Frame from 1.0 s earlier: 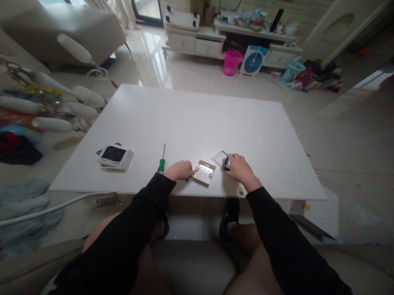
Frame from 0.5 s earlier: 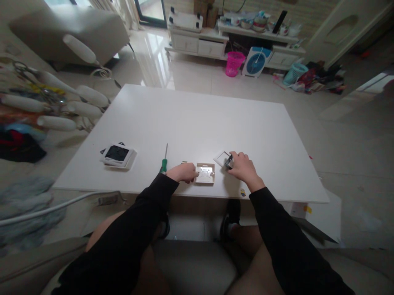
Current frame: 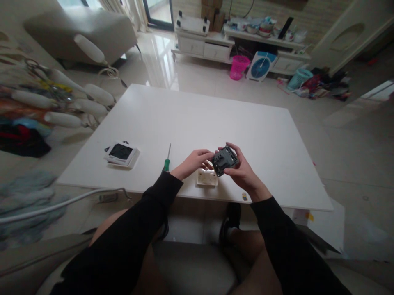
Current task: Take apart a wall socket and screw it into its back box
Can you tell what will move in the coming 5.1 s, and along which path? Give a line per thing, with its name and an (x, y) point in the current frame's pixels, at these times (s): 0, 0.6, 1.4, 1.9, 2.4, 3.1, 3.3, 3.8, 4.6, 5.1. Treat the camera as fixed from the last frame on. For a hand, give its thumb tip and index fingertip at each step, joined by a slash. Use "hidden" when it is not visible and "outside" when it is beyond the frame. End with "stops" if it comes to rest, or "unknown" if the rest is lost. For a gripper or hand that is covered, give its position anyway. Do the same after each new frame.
black and white socket module: (225, 161) (217, 161) (216, 164) (216, 164) (215, 164) (216, 164) (216, 164) (216, 164) (216, 164) (217, 158)
left hand: (216, 155)/(215, 160) (213, 154)/(212, 152) (213, 157)/(208, 157) (213, 158)/(208, 158) (213, 157)/(208, 157) (213, 157)/(208, 158) (213, 157)/(209, 158) (213, 157)/(209, 158) (214, 157)/(210, 158) (213, 153)/(215, 153)
right hand: (223, 172)/(227, 144) (208, 177)/(223, 145) (207, 180)/(221, 149) (207, 180)/(220, 150) (207, 180)/(220, 150) (207, 180)/(220, 150) (207, 180)/(220, 150) (207, 179)/(220, 150) (208, 179)/(220, 150) (211, 177)/(224, 142)

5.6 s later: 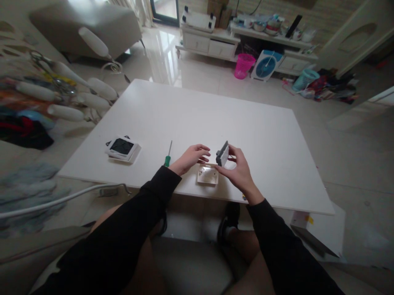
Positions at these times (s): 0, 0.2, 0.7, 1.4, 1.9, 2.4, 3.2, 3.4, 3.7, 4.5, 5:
white square back box: (207, 175) (207, 175) (207, 175) (207, 183) stops
black and white socket module: (223, 154) (211, 166) (207, 172) stops
green-handled screwdriver: (169, 156) (169, 156) (169, 156) (169, 156) (169, 156) (169, 156) (171, 146) (170, 150) (183, 147) (148, 126) (138, 124)
left hand: (211, 154)/(211, 152) (206, 153)/(206, 152) (202, 170)/(206, 162) (200, 184)/(206, 168) (199, 184)/(206, 169) (199, 184)/(205, 169) (179, 160)/(178, 147) (170, 166)/(170, 152) (183, 155)/(182, 144) (155, 114)/(153, 113) (139, 109)/(144, 109)
right hand: (214, 167)/(224, 145) (211, 177)/(211, 158) (209, 181)/(205, 168) (212, 182)/(209, 166) (214, 182)/(213, 170) (214, 182)/(212, 170) (212, 181)/(212, 162) (213, 178)/(211, 162) (212, 171)/(210, 162) (190, 160)/(190, 162) (190, 160)/(190, 161)

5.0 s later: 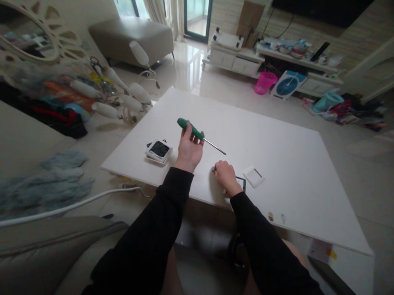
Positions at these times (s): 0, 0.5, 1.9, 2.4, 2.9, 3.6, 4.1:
green-handled screwdriver: (200, 136) (208, 139) (222, 144) (223, 143) (223, 142) (225, 146) (241, 153)
small dark screw: (214, 168) (231, 159) (245, 165) (245, 165) (240, 168) (242, 175) (247, 181)
left hand: (189, 120)/(190, 119) (196, 122)/(200, 124) (211, 127)/(212, 130) (221, 131)/(216, 127) (223, 129)/(217, 125) (226, 131)/(219, 127) (244, 146)/(237, 134)
right hand: (216, 170)/(215, 170) (229, 164)/(227, 162) (241, 165)/(244, 164) (241, 166)/(243, 165) (236, 170)/(238, 166) (239, 202)/(241, 175) (242, 200)/(244, 175)

